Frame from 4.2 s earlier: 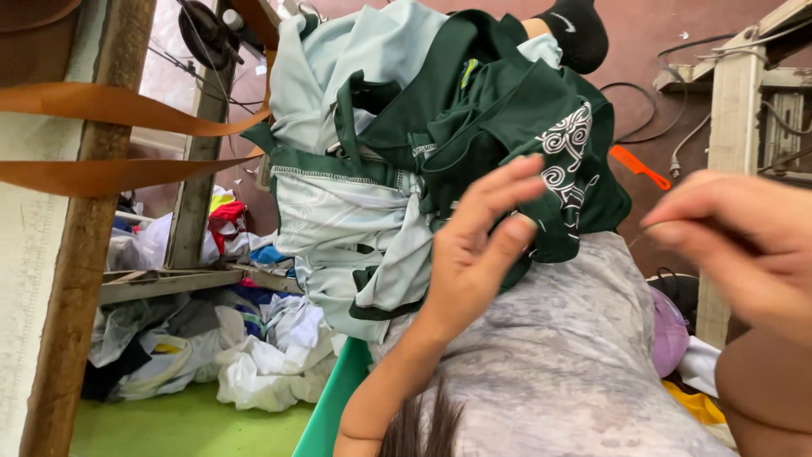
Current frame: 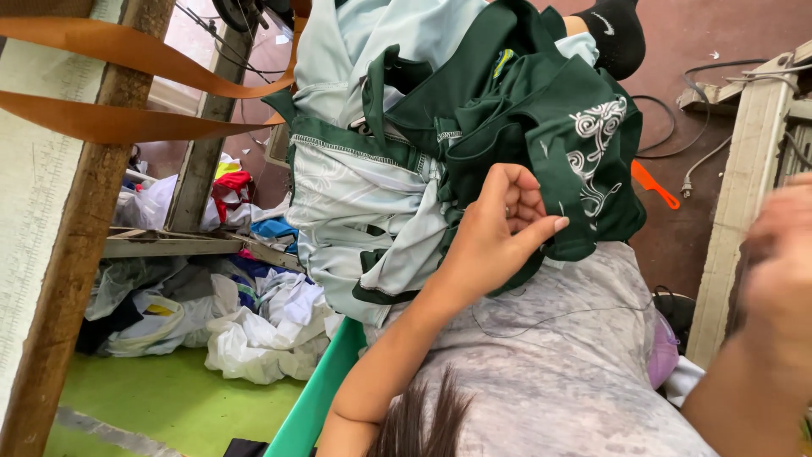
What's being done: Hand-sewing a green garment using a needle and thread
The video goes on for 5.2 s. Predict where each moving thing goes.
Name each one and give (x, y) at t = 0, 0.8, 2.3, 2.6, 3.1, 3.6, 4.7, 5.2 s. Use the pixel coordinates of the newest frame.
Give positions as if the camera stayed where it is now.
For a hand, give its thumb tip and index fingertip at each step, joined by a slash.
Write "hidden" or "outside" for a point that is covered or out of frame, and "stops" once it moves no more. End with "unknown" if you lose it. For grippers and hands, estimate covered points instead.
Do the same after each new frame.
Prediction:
sewing needle with thread: hidden (575, 213) (584, 221) (583, 221) (586, 227) stops
left hand: (560, 225)/(534, 193) (558, 217)/(534, 203) (569, 232)/(563, 206) (569, 233)/(565, 209) stops
right hand: (749, 192)/(750, 188) (582, 208)/(581, 212) (615, 233)/(602, 219) (621, 232)/(597, 216) (635, 225)/(604, 214) (634, 225)/(605, 221) (616, 228)/(599, 219) (620, 230)/(601, 221)

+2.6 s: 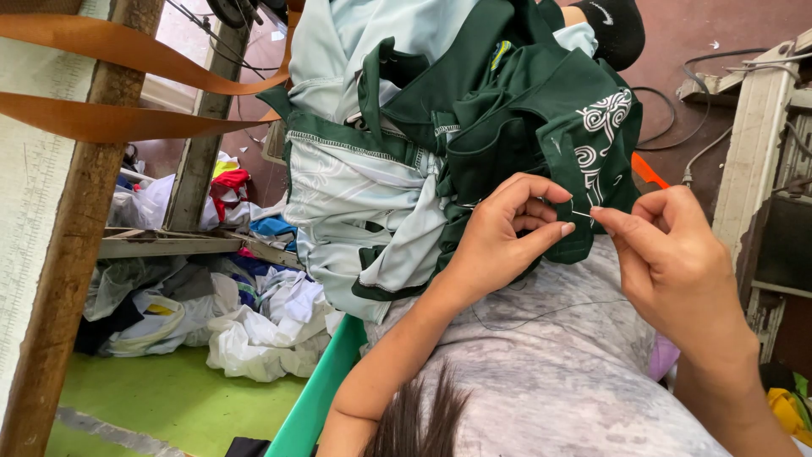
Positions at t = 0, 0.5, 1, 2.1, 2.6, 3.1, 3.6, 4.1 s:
left hand: (569, 227)/(565, 202) (565, 228)/(568, 203) (567, 233)/(573, 206) (566, 231)/(572, 206) (565, 230)/(569, 206) (566, 232)/(569, 208) (569, 236)/(556, 211) (566, 229)/(547, 204)
right hand: (622, 225)/(598, 209) (636, 218)/(604, 207) (635, 218)/(605, 214) (617, 221)/(600, 212) (621, 223)/(602, 214) (612, 228)/(597, 218) (598, 241)/(591, 227) (616, 230)/(596, 222)

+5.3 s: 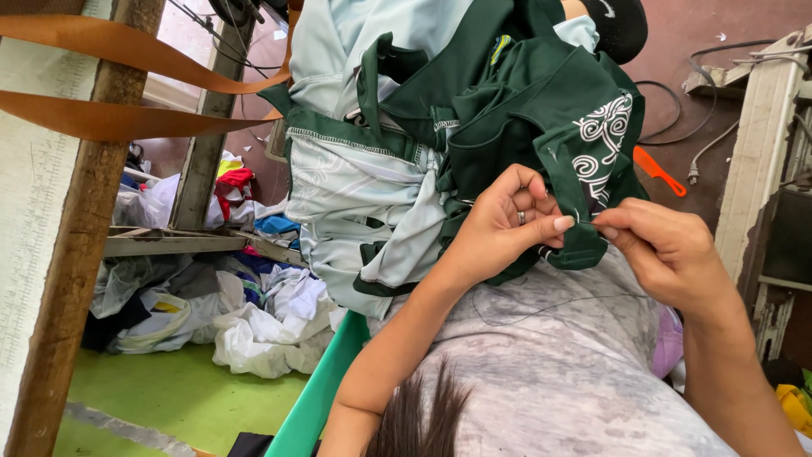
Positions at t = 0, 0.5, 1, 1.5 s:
right hand: (605, 226)/(595, 228) (602, 225)/(589, 221) (616, 211)/(616, 206) (607, 189)/(606, 200)

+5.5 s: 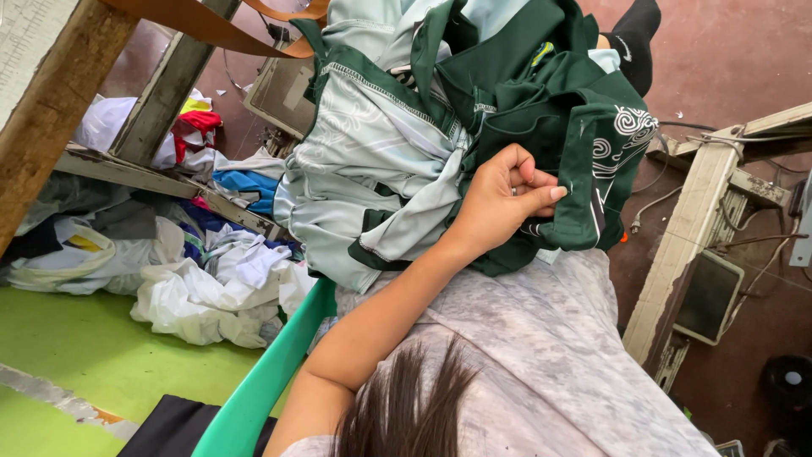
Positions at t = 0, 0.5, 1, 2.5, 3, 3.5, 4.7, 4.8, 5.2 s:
sewing needle with thread: hidden hidden hidden hidden (628, 194) (590, 213) (590, 218) stops
left hand: (561, 191)/(535, 180) (558, 201)/(539, 189) (559, 208)/(536, 193) (561, 207)/(533, 193) (566, 207)/(538, 196) (567, 212)/(545, 199) (571, 215)/(548, 200) stops

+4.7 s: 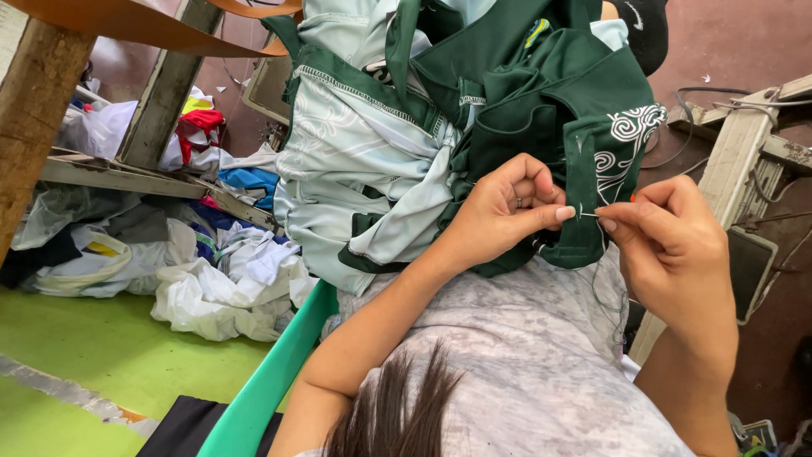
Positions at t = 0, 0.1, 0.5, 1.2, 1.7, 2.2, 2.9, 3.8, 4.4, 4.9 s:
sewing needle with thread: (590, 215) (590, 213) (588, 217) (587, 222) (590, 224) (589, 224) (591, 221) (555, 191) (562, 201) (566, 201)
left hand: (568, 214)/(542, 198) (567, 216)/(544, 196) (567, 218)/(546, 198) (568, 222)/(549, 202) (569, 222)/(547, 202) (571, 221)/(548, 203) (573, 221)/(546, 201) (539, 195)/(529, 177) (548, 206)/(542, 183) (554, 203)/(540, 183)
right hand: (609, 217)/(602, 209) (608, 215)/(601, 209) (604, 222)/(598, 214) (601, 227)/(594, 223) (607, 224)/(602, 232) (602, 222)/(596, 230) (604, 221)/(598, 223) (560, 189)/(555, 190) (562, 200)/(562, 199) (569, 205)/(578, 199)

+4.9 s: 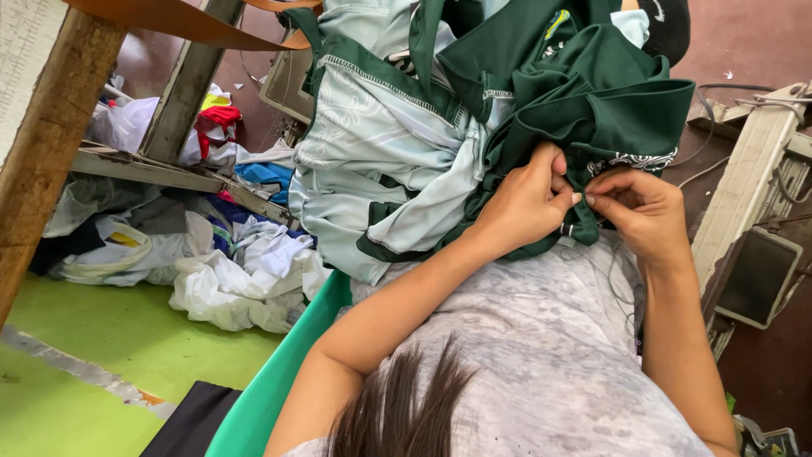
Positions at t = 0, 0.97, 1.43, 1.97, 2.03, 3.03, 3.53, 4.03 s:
sewing needle with thread: (584, 196) (627, 193) (622, 192) (619, 187) (619, 187) hidden hidden (699, 211)
left hand: (572, 196)/(559, 176) (608, 200)/(584, 177) (608, 202)/(581, 180) (608, 198)/(575, 181) (605, 194)/(570, 177) (573, 182)/(546, 161) (554, 163)/(525, 145) (579, 184)/(538, 167)
right hand: (587, 200)/(596, 193) (640, 193)/(644, 190) (646, 177)/(640, 188) (626, 187)/(625, 199) (631, 187)/(625, 188) unknown

